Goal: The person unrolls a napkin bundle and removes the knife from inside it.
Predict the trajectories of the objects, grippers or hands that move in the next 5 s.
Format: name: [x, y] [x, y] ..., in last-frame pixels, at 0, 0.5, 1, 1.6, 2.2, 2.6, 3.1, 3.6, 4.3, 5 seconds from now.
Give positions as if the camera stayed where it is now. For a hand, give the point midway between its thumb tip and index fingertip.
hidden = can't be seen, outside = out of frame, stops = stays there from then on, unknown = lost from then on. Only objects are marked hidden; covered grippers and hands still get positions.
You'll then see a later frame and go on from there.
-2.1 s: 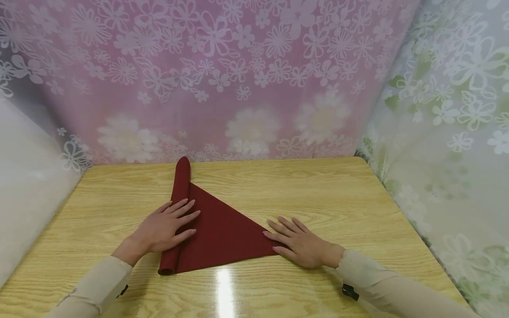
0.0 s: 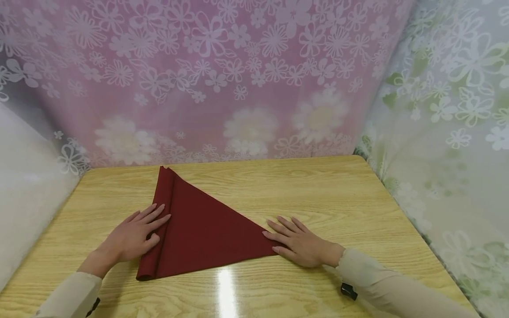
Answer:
dark red cloth napkin: [197, 230] [197, 230] [197, 230] [196, 230] [193, 229] [189, 230] [187, 230] [187, 230] [205, 227] [229, 225]
left hand: [171, 223] [181, 225] [183, 226] [173, 225] [164, 222] [152, 225] [156, 228] [157, 228] [176, 224] [200, 222]

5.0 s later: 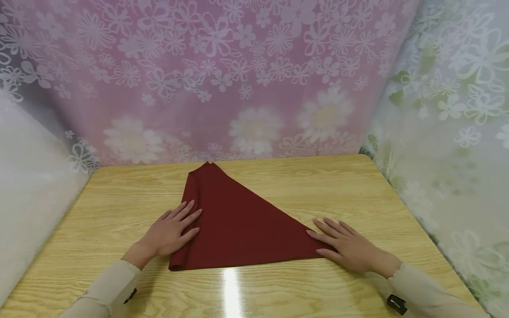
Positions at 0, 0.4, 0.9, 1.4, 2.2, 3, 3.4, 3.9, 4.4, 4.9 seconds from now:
dark red cloth napkin: [235, 223] [251, 223] [271, 220] [272, 219] [272, 219] [270, 219] [267, 219] stops
left hand: [206, 220] [223, 219] [245, 216] [246, 215] [246, 217] [236, 219] [229, 217] [216, 220] [220, 220] unknown
right hand: [318, 241] [336, 242] [360, 239] [358, 235] [350, 237] [350, 237] [350, 236] [349, 236] [351, 236] [360, 235]

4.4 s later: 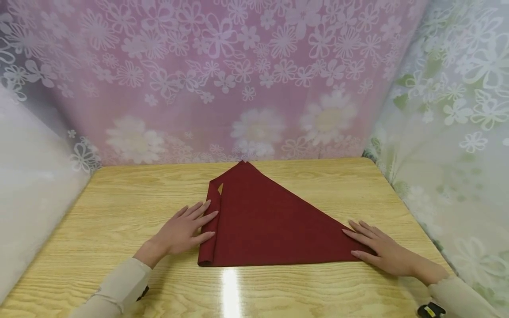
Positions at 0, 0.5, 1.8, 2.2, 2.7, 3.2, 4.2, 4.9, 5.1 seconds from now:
dark red cloth napkin: [265, 222] [265, 222] [260, 222] [258, 222] [256, 222] [255, 222] [253, 222] stops
gold knife: [220, 190] hidden [213, 193] [208, 194] [196, 200] [196, 199] [193, 203] [189, 206] [188, 207]

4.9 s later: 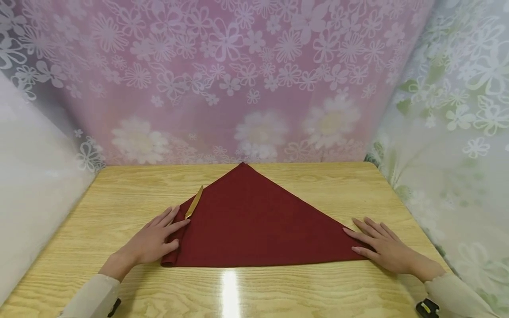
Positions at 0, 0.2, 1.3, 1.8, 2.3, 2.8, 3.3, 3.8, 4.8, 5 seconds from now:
gold knife: [192, 207] [191, 207] [188, 207] [187, 208] [184, 209] [177, 209] [167, 210] [164, 211] [158, 214] [154, 215]
left hand: [191, 228] [189, 228] [196, 230] [194, 233] [185, 232] [177, 233] [170, 233] [170, 231] [164, 238] [161, 238]

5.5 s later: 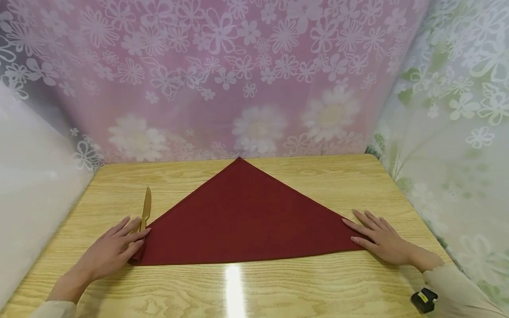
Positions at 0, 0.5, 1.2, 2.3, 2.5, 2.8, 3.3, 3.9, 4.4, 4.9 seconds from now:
gold knife: [146, 216] [145, 215] [145, 216] [139, 219] [138, 220] [136, 220] [127, 225] stops
left hand: [153, 236] [162, 242] [160, 245] [152, 247] [151, 248] [148, 249] [132, 252] [127, 252] [122, 253] [119, 253]

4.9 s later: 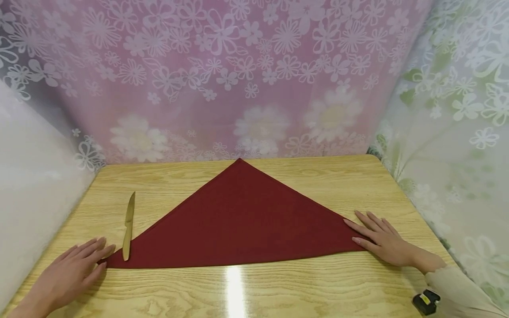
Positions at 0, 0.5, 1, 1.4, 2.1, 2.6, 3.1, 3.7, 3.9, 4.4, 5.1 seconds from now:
left hand: [120, 254] [120, 252] [119, 252] [119, 251] [121, 242] [128, 231] [134, 228] [134, 230] [134, 231] [134, 233] [136, 236]

